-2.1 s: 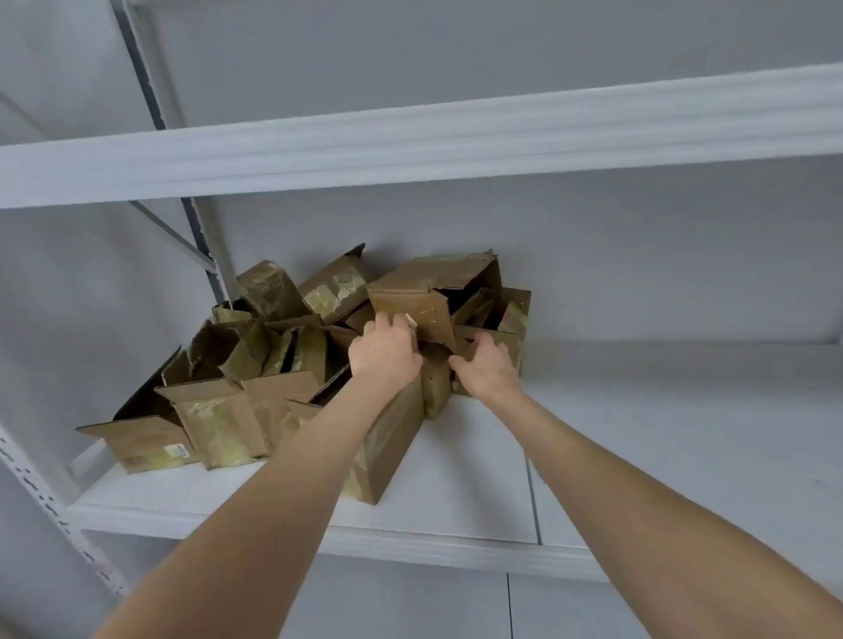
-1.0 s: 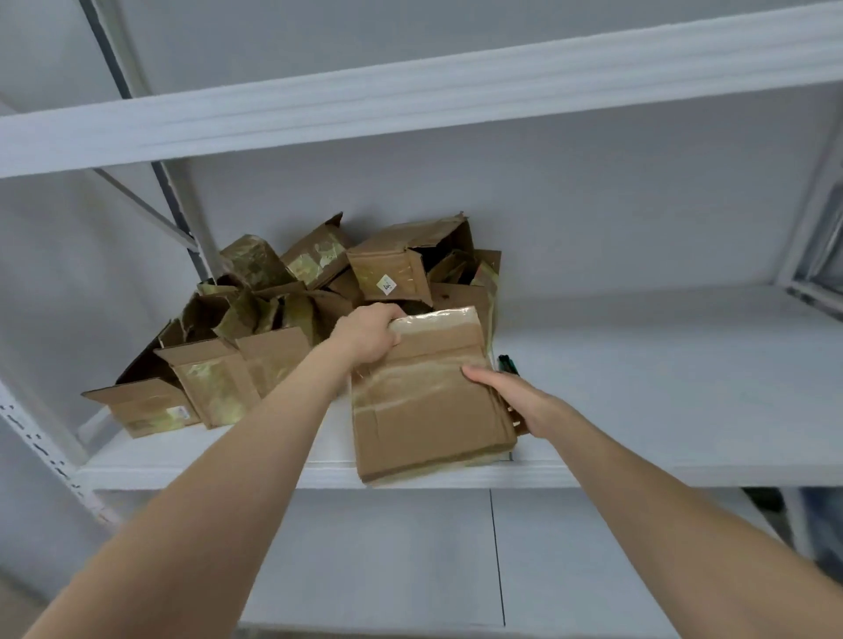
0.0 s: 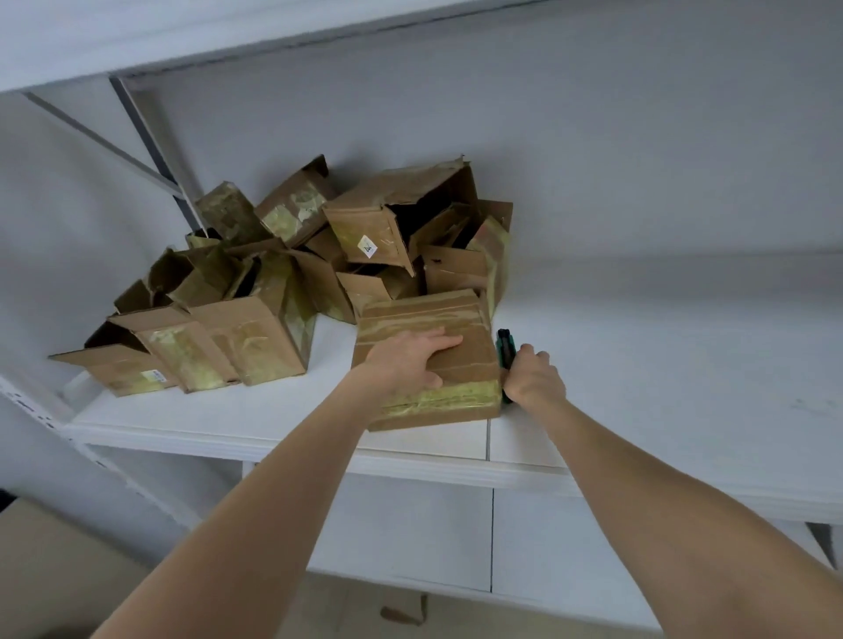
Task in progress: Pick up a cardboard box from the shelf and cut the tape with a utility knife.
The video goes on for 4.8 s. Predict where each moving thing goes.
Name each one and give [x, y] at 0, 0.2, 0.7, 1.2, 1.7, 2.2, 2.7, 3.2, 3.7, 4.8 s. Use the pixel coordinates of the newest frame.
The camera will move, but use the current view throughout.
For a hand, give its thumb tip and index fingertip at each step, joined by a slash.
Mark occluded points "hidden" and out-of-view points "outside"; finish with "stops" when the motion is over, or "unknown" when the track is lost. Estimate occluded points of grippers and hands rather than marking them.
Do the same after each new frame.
taped brown cardboard box: [428, 364] [431, 362] [431, 374] [396, 382] [396, 382] [396, 382] [423, 377] [444, 351] [472, 363] [472, 356]
green and black utility knife: [507, 358] [505, 357] [527, 338] [481, 345] [483, 365] [489, 364] [527, 352] [544, 288] [545, 279] [480, 310]
left hand: [439, 378]/[462, 331] [438, 378]/[457, 330] [443, 345]/[440, 324] [459, 324]/[487, 331] [461, 338]/[495, 357] [470, 345]/[497, 357] [362, 365]/[324, 347] [377, 304]/[361, 307] [430, 343]/[404, 329] [424, 337]/[417, 335]
right hand: [512, 372]/[522, 361] [517, 376]/[519, 374] [524, 354]/[517, 336] [483, 349]/[478, 374] [467, 370]/[453, 371] [479, 355]/[468, 391] [503, 355]/[502, 370] [527, 309]/[535, 299] [529, 306]/[541, 301] [470, 294]/[472, 297]

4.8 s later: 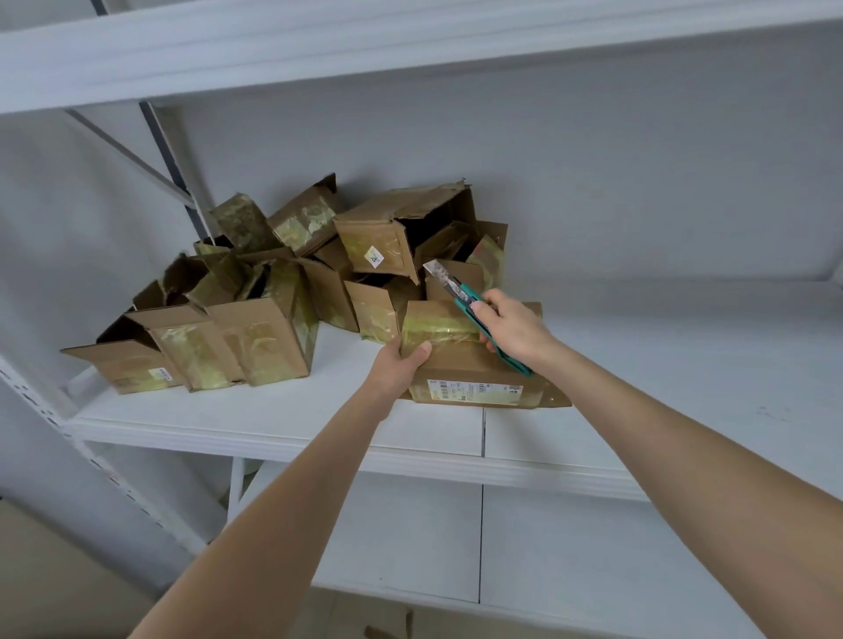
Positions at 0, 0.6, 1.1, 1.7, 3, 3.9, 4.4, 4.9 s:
taped brown cardboard box: [472, 357] [474, 361] [474, 361] [476, 362] [494, 351] [503, 355] [502, 357] [496, 356]
green and black utility knife: [479, 316] [482, 334] [472, 332] [481, 328] [533, 329] [548, 331] [554, 329] [615, 331]
left hand: [427, 340]/[420, 339] [435, 345]/[428, 349] [434, 347]/[429, 352] [436, 347]/[429, 352] [460, 376]/[458, 289] [458, 376]/[459, 289] [460, 379]/[466, 291] [450, 379]/[456, 292]
right hand: [472, 300]/[472, 304] [459, 326]/[456, 318] [458, 325]/[441, 314] [466, 325]/[444, 318] [524, 323]/[496, 313] [520, 327]/[522, 314] [527, 323]/[525, 319] [587, 323]/[593, 326]

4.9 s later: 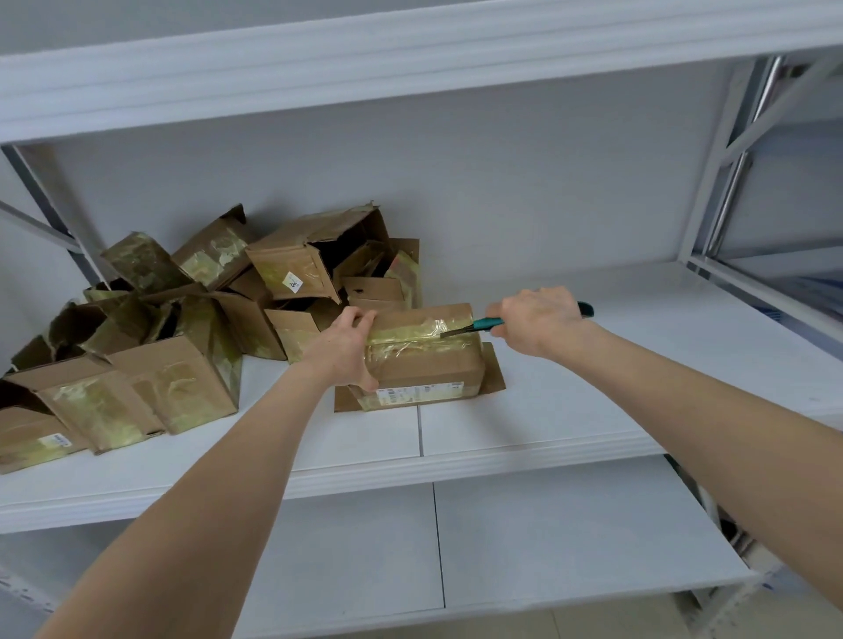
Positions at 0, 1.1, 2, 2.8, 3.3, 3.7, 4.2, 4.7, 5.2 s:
green and black utility knife: [514, 320] [458, 327] [471, 322] [501, 310] [455, 324] [467, 321] [520, 318] [511, 337] [510, 364]
left hand: [380, 388]/[375, 306] [396, 384]/[385, 301] [395, 383]/[386, 302] [388, 383]/[381, 303] [390, 384]/[380, 304] [389, 382]/[382, 304] [387, 382]/[380, 305] [394, 385]/[390, 300] [432, 375]/[419, 300]
right hand: [490, 317]/[496, 319] [440, 324]/[425, 323] [466, 325]/[456, 324] [480, 304]/[472, 312] [435, 324]/[428, 322] [454, 323]/[445, 322] [509, 316]/[498, 321] [503, 315]/[492, 313] [503, 343]/[487, 326]

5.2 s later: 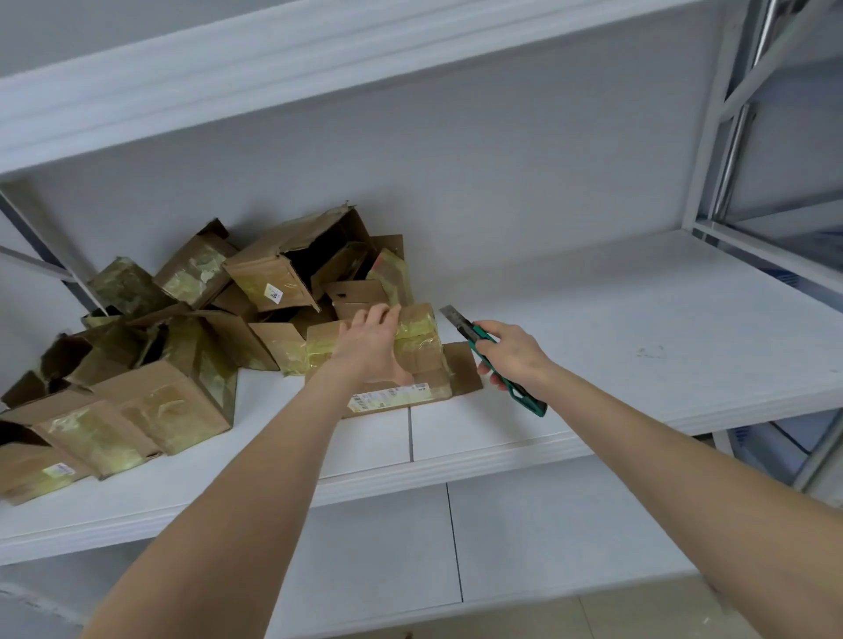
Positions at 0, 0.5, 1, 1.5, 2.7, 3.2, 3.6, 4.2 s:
taped brown cardboard box: [389, 362] [388, 362] [386, 362] [385, 363] [413, 385] [432, 392] [421, 378] [418, 362]
green and black utility knife: [494, 361] [490, 364] [500, 392] [486, 374] [476, 323] [522, 355] [473, 314] [491, 319]
left hand: [414, 378]/[397, 301] [416, 379]/[398, 303] [417, 378]/[399, 302] [415, 380]/[396, 303] [369, 352]/[392, 293] [429, 360]/[421, 315] [399, 371]/[388, 331] [378, 301]/[352, 304]
right hand: [483, 340]/[468, 323] [479, 345]/[457, 338] [485, 372]/[469, 350] [476, 354]/[455, 352] [445, 312]/[452, 315] [483, 340]/[496, 347] [447, 325]/[453, 314] [467, 312]/[477, 307]

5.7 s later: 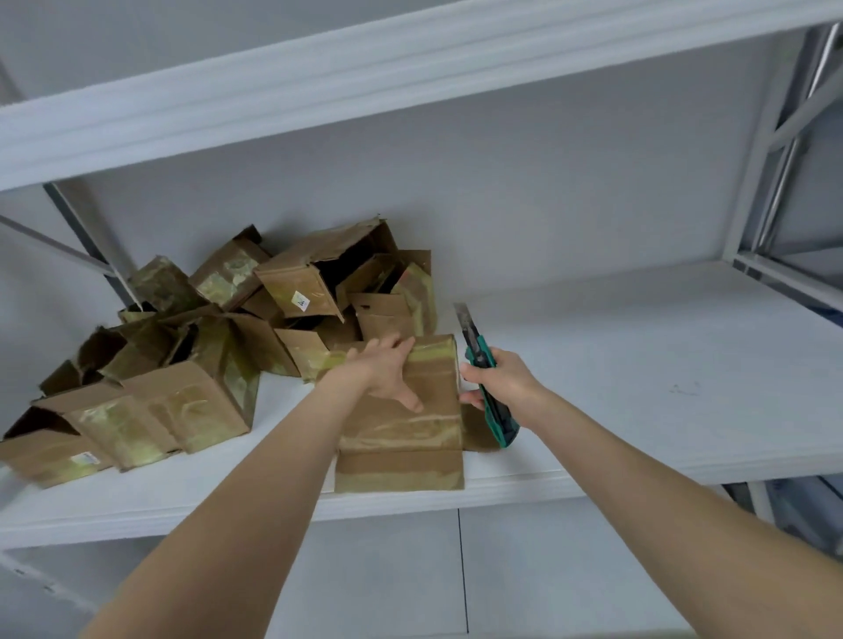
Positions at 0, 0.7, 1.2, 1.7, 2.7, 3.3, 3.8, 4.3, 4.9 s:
taped brown cardboard box: [399, 411] [393, 411] [386, 400] stops
green and black utility knife: [486, 378] [471, 381] [490, 392] [492, 394] [496, 397] [503, 423] [521, 435] [494, 403] [498, 429]
right hand: [459, 367]/[465, 365] [430, 374]/[446, 374] [477, 369]/[468, 344] [478, 371]/[466, 352] [484, 369]/[470, 362] [486, 395]/[471, 394] [500, 410]/[485, 411] [481, 375]/[468, 378] [478, 396]/[467, 387]

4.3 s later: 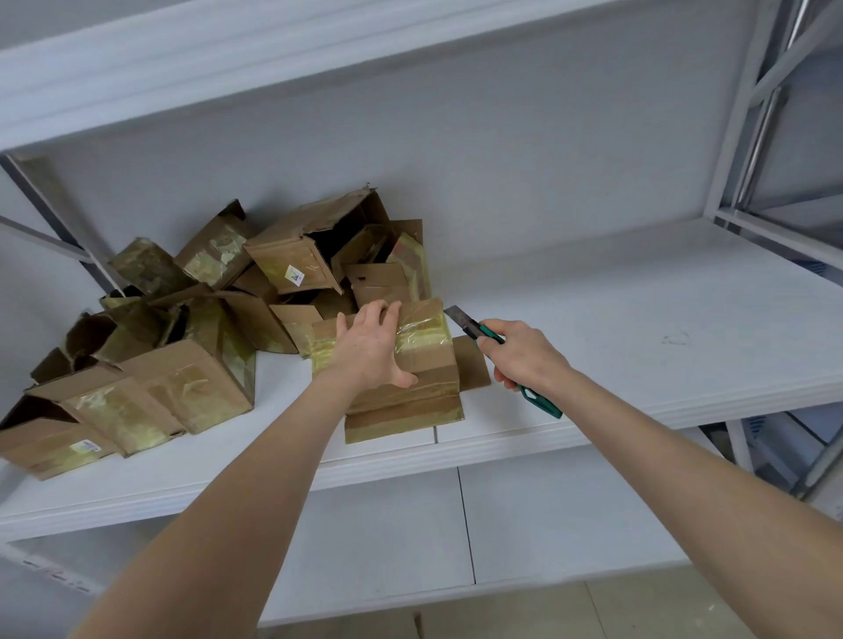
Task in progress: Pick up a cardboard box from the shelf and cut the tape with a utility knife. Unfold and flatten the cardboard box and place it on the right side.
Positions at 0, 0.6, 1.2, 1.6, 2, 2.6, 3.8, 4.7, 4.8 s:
taped brown cardboard box: [394, 370] [393, 370] [392, 369] [394, 367] [399, 374] [395, 377] [383, 374] [382, 347] [386, 344]
green and black utility knife: [502, 358] [507, 382] [578, 360] [584, 374] [595, 380] [595, 380] hidden hidden hidden
left hand: [418, 376]/[397, 297] [420, 379]/[398, 299] [418, 370]/[395, 295] [419, 370]/[396, 295] [373, 348]/[320, 312] [354, 352]/[330, 349] [312, 293]/[312, 299] [298, 359]/[310, 344] [307, 370]/[312, 340]
right hand: [485, 334]/[472, 338] [484, 354]/[471, 347] [564, 345]/[552, 331] [522, 353]/[535, 336] [408, 342]/[432, 318] [420, 346]/[428, 327] [406, 283]/[442, 273] [425, 281]/[421, 301] [434, 279]/[426, 296]

